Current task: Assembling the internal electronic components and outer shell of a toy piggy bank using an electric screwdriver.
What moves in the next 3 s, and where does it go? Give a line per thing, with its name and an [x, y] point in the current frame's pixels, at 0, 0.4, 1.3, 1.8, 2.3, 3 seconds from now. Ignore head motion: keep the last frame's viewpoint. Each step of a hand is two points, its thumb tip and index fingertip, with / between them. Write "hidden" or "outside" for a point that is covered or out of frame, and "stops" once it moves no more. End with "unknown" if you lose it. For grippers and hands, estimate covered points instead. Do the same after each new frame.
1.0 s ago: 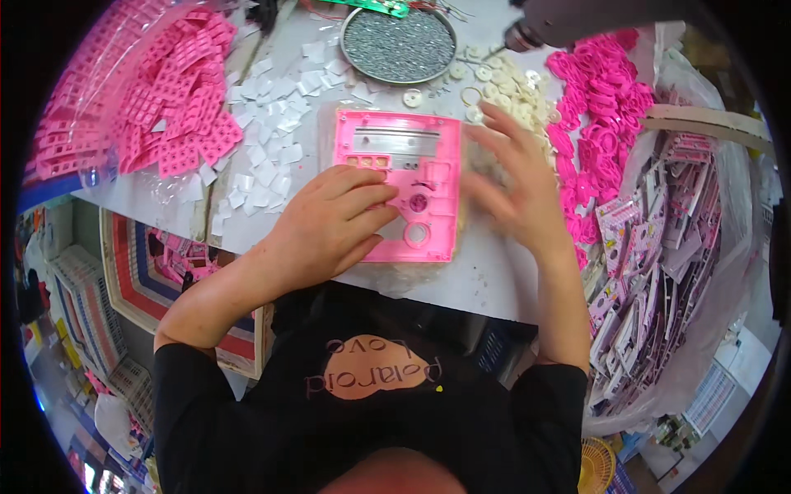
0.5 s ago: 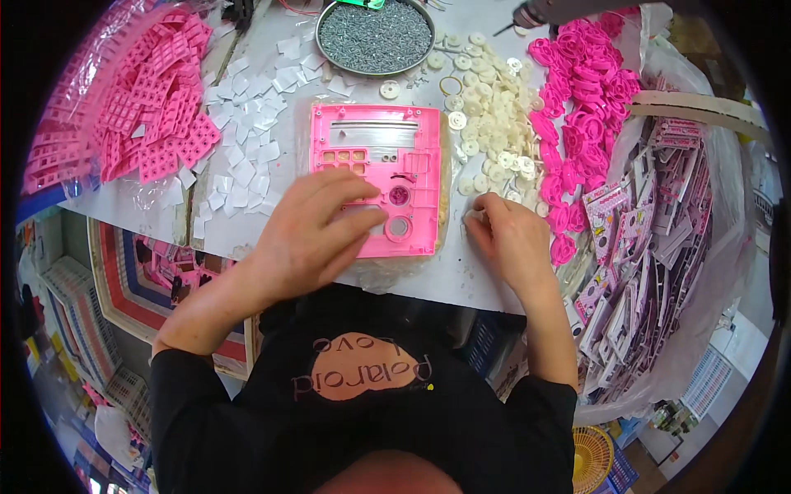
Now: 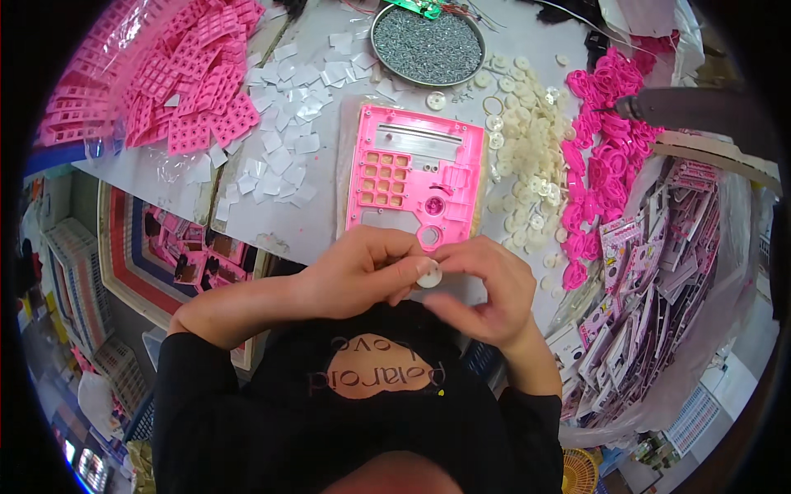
white plastic disc: [428, 273] [431, 252] [438, 206] stops
gray electric screwdriver: [704, 111] [704, 111] [704, 111] [623, 262] [614, 295] [594, 253]
left hand: [427, 266]/[423, 283] [398, 172]/[399, 158] [429, 41]/[415, 42] [424, 228]/[432, 222] [430, 238]/[425, 233] [394, 241]/[411, 230]
right hand: [429, 275]/[443, 258] [450, 210]/[457, 202] [631, 108]/[668, 86] [591, 288]/[623, 197] [530, 317]/[584, 252] [519, 245]/[551, 199]

